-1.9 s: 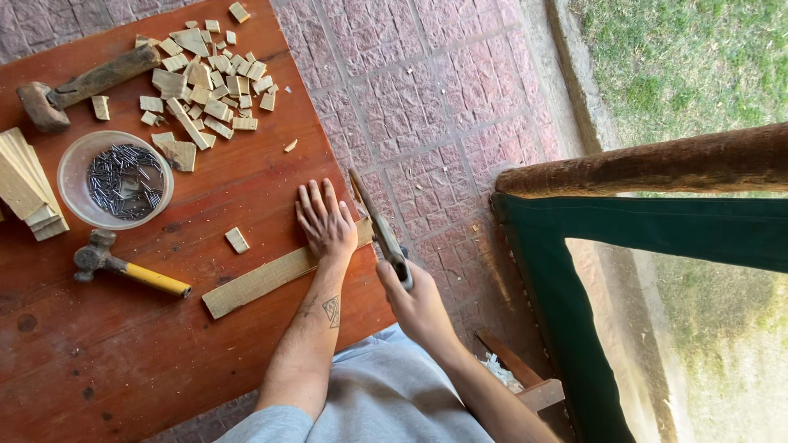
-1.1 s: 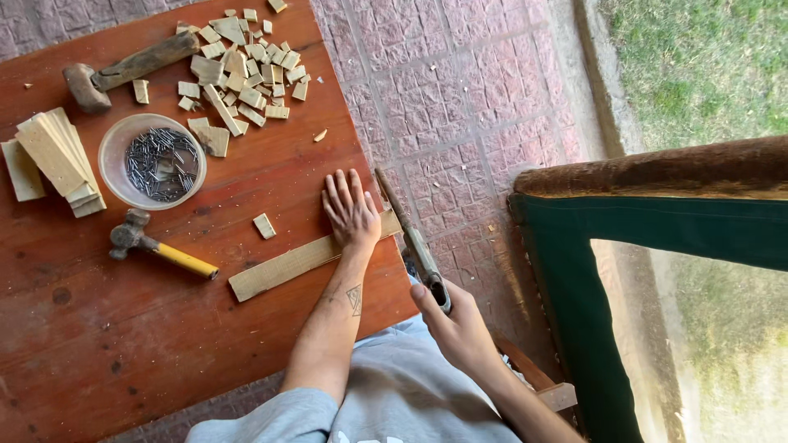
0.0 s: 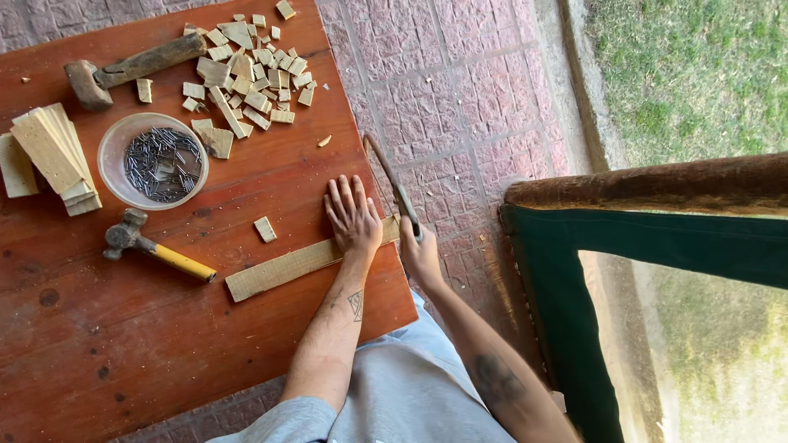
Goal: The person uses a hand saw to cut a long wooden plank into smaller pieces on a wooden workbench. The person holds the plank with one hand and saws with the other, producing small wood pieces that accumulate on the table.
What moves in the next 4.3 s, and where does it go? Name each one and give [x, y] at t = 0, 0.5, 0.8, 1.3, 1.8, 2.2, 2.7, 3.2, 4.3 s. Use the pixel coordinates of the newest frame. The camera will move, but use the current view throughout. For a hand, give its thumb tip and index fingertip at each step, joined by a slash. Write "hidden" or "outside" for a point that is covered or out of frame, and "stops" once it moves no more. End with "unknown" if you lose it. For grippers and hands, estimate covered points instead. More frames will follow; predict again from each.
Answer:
metal hacksaw: [396, 187] [426, 245] [393, 186] [409, 218] [391, 185] [394, 197] [420, 243] [393, 188] [414, 221]
right hand: [403, 221]/[405, 246] [441, 293]/[442, 331] [410, 217]/[408, 243] [418, 254]/[419, 291] [394, 212]/[398, 238] [402, 227]/[406, 255] [428, 286]/[438, 322] [393, 215]/[401, 238] [416, 254]/[421, 283]

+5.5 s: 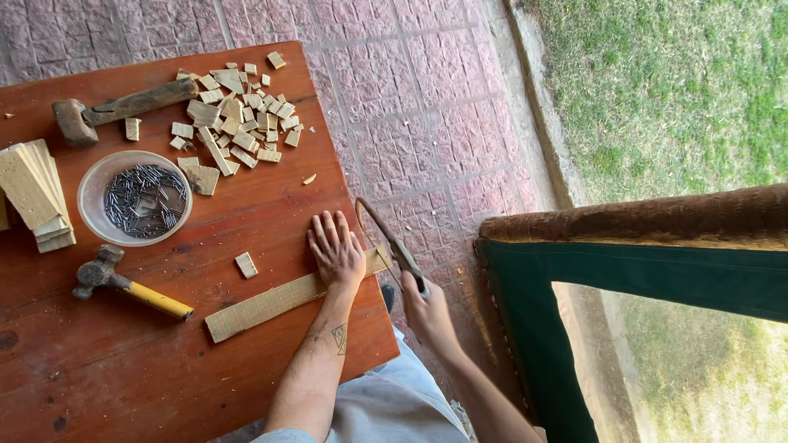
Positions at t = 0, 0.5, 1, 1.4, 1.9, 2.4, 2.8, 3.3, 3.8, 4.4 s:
metal hacksaw: [396, 246] [379, 233] [381, 227] [388, 254] [378, 225] [390, 257] [384, 231] [389, 243] [388, 239] [398, 248]
right hand: [404, 272]/[405, 305] [380, 257]/[388, 281] [384, 253]/[390, 275] [390, 279]/[401, 301] [382, 248]/[387, 274] [393, 280]/[400, 303] [390, 257]/[394, 281] [394, 270]/[399, 297] [395, 269]/[397, 297] [400, 277]/[404, 305]

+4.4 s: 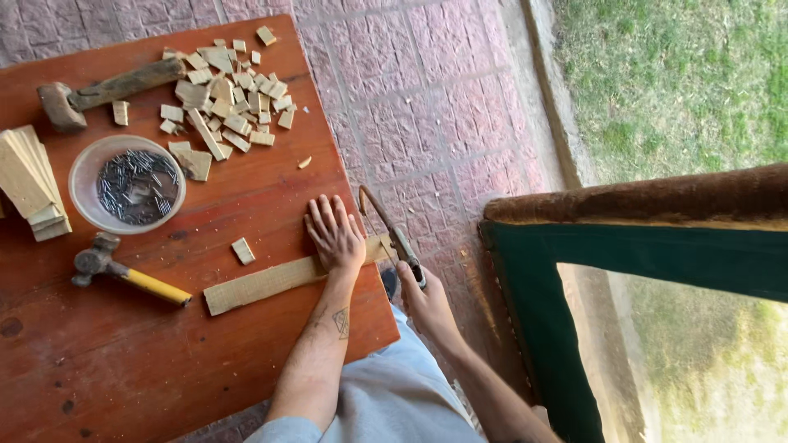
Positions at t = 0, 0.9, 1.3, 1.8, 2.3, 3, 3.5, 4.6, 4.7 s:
metal hacksaw: [395, 234] [395, 233] [389, 223] [388, 230] [380, 214] [385, 226] [381, 224] [407, 242] [393, 233]
right hand: [398, 262]/[401, 291] [399, 262]/[403, 290] [394, 246]/[396, 280] [390, 247]/[397, 275] [377, 234]/[384, 258] [393, 250]/[395, 276] [383, 241]/[390, 266] [420, 275]/[428, 307] [403, 267]/[407, 296]

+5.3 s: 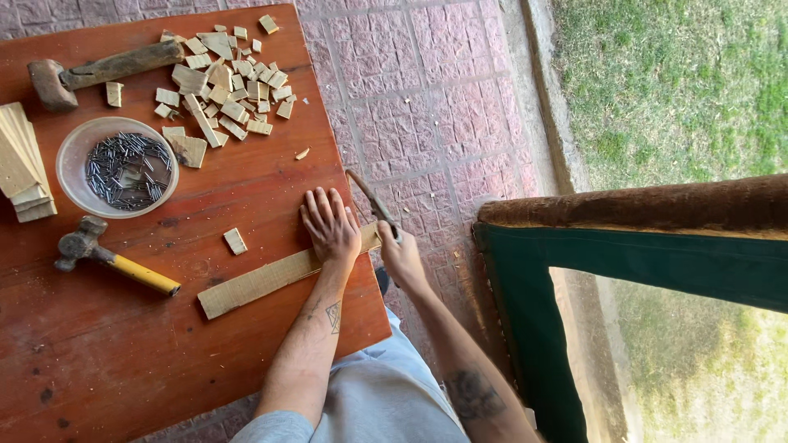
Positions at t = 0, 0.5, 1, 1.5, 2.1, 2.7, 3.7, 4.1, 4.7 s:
metal hacksaw: [376, 203] [392, 228] [375, 207] [393, 231] [378, 211] [375, 203] [375, 207] [396, 237] [379, 211]
right hand: [385, 223]/[386, 249] [397, 254]/[400, 282] [380, 225]/[380, 248] [398, 261]/[413, 286] [379, 228]/[383, 253] [378, 220]/[382, 243] [379, 229]/[384, 255] [400, 268]/[404, 299] [382, 236]/[386, 263]

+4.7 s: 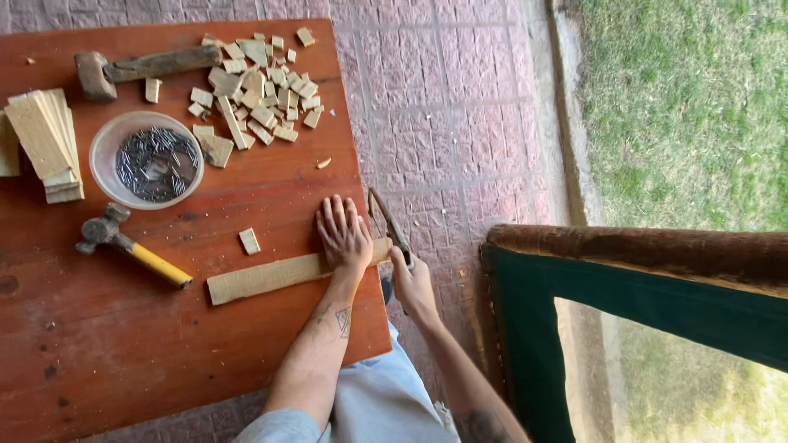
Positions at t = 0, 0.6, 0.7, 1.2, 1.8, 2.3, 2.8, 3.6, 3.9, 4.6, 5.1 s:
metal hacksaw: [394, 225] [388, 217] [392, 227] [396, 235] [389, 214] [389, 232] [393, 237] [395, 222] [404, 239] [408, 242] [389, 221]
right hand: [395, 251]/[397, 278] [391, 239]/[392, 263] [395, 246]/[397, 274] [402, 259]/[401, 289] [390, 234]/[391, 260] [391, 254]/[394, 280] [400, 259]/[399, 288] [397, 238]/[397, 267] [406, 266]/[407, 296] [417, 267]/[412, 301] [393, 244]/[393, 270]

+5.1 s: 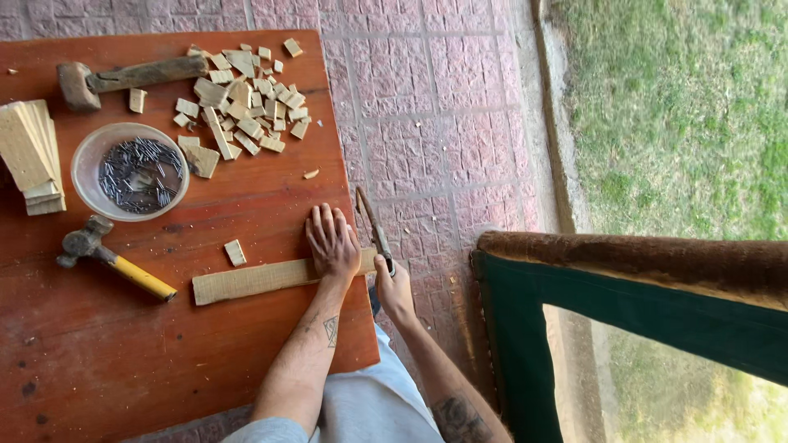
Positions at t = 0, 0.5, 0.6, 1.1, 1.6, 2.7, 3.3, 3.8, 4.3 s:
metal hacksaw: [377, 229] [397, 254] [407, 261] [376, 236] [431, 242] [380, 251] [384, 255] [387, 249] [365, 209]
right hand: [381, 252]/[381, 278] [399, 276]/[401, 309] [408, 292]/[422, 322] [380, 260]/[379, 286] [430, 281]/[426, 308] [394, 284]/[396, 316] [399, 289]/[398, 322] [395, 278]/[396, 313] [368, 225]/[369, 250]

